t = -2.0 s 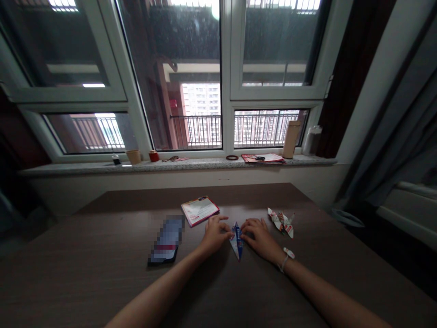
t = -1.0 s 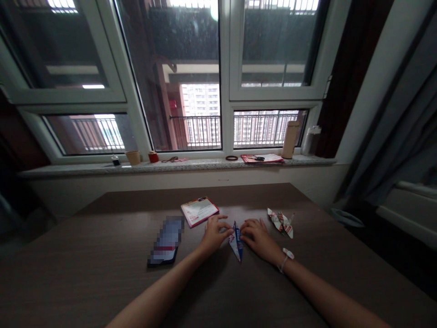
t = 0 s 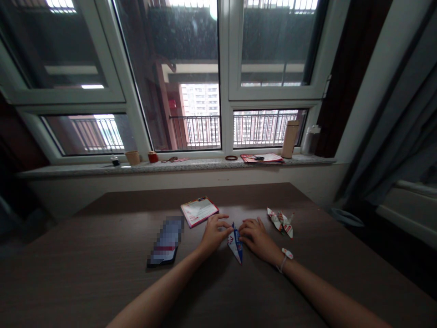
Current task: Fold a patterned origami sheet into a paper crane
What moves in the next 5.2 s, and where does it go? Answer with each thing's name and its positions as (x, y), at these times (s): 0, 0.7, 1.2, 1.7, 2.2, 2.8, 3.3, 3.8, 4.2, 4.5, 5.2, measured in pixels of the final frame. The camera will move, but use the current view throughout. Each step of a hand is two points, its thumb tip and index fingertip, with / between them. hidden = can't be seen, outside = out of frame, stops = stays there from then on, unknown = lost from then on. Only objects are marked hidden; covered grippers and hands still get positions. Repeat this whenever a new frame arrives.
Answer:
left hand: (232, 229)/(231, 231) (231, 227)/(232, 227) (232, 227)/(231, 229) (232, 226)/(231, 228) (233, 225)/(231, 227) (232, 226)/(233, 220) (230, 236)/(230, 234) (232, 239)/(234, 233) stops

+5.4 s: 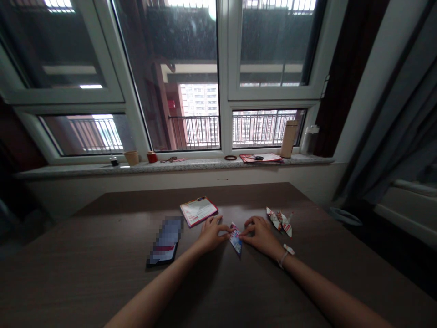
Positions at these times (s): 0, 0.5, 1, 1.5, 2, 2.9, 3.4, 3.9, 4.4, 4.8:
left hand: (229, 237)/(231, 231) (229, 236)/(232, 229) (227, 238)/(229, 235) (229, 240)/(229, 235) (230, 244)/(230, 236) (232, 243)/(229, 234) (234, 252)/(229, 234) (232, 249)/(229, 233) (230, 245)/(229, 232) (231, 240)/(230, 234)
right hand: (240, 237)/(242, 236) (241, 236)/(244, 238) (241, 235)/(242, 236) (240, 238)/(242, 237) (240, 244)/(241, 236) (239, 239)/(239, 233) (238, 242)/(239, 233) (237, 249)/(239, 232) (237, 253)/(238, 232) (243, 237)/(238, 233)

